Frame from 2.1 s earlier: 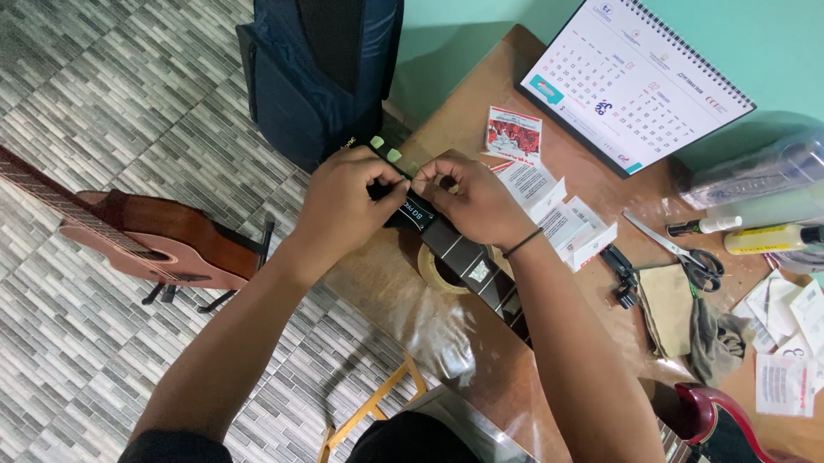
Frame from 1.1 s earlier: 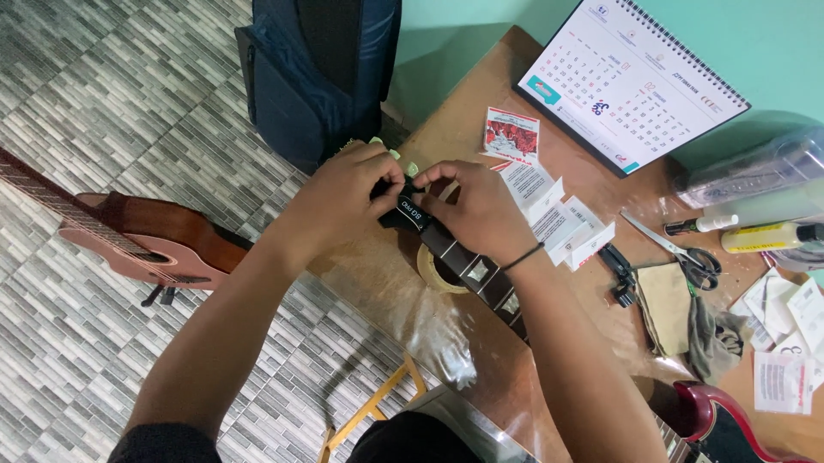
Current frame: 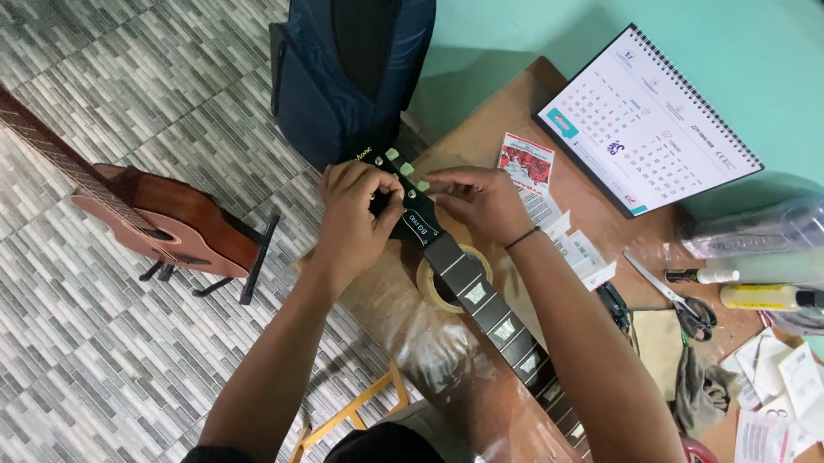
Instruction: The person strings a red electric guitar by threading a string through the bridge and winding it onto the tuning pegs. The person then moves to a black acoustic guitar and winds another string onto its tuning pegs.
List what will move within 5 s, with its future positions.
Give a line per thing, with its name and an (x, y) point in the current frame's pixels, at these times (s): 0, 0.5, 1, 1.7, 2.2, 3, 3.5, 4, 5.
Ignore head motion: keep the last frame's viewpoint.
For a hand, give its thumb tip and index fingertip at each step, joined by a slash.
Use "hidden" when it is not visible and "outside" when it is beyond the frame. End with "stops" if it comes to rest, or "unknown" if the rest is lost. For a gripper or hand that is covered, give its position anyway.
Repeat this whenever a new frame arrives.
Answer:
right hand: (430, 200)/(423, 177) (429, 192)/(422, 185) (423, 178)/(421, 193) (424, 182)/(418, 180) (426, 181)/(424, 186) (424, 174)/(423, 191) (425, 175)/(428, 196) (425, 175)/(425, 195) (423, 195)/(419, 184)

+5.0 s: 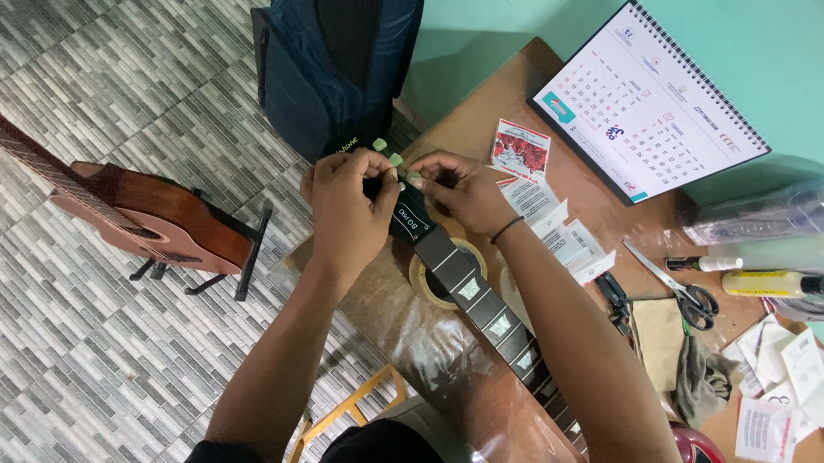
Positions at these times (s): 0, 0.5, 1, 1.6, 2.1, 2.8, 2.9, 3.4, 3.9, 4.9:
right hand: (414, 187)/(409, 174) (410, 180)/(403, 168) (400, 178)/(393, 178) (412, 178)/(407, 177) (417, 185)/(411, 182) (415, 181)/(405, 169) (414, 181)/(406, 170) (411, 178)/(402, 165) (412, 171)/(409, 181) (413, 166)/(411, 183)

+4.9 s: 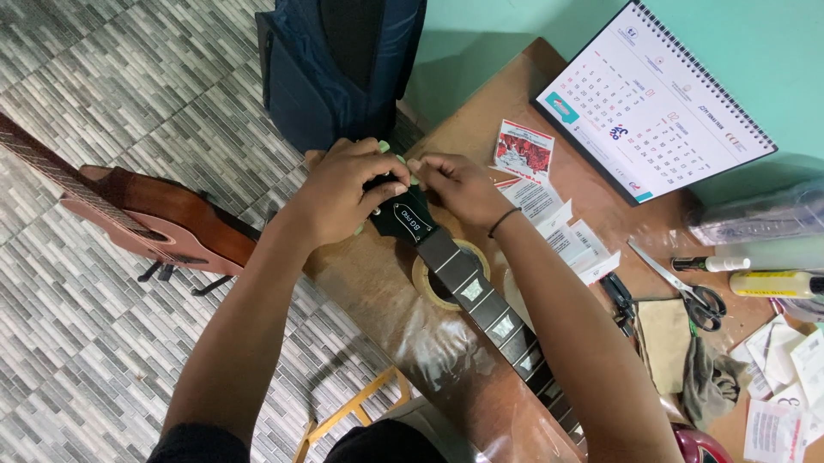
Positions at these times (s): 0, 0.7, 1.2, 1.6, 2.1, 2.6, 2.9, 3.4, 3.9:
right hand: (416, 167)/(414, 185) (411, 188)/(409, 172) (416, 169)/(424, 194) (415, 179)/(415, 188) (408, 175)/(412, 188) (411, 175)/(412, 179) (416, 185)/(407, 168) (412, 182)/(408, 172) (415, 178)/(414, 175)

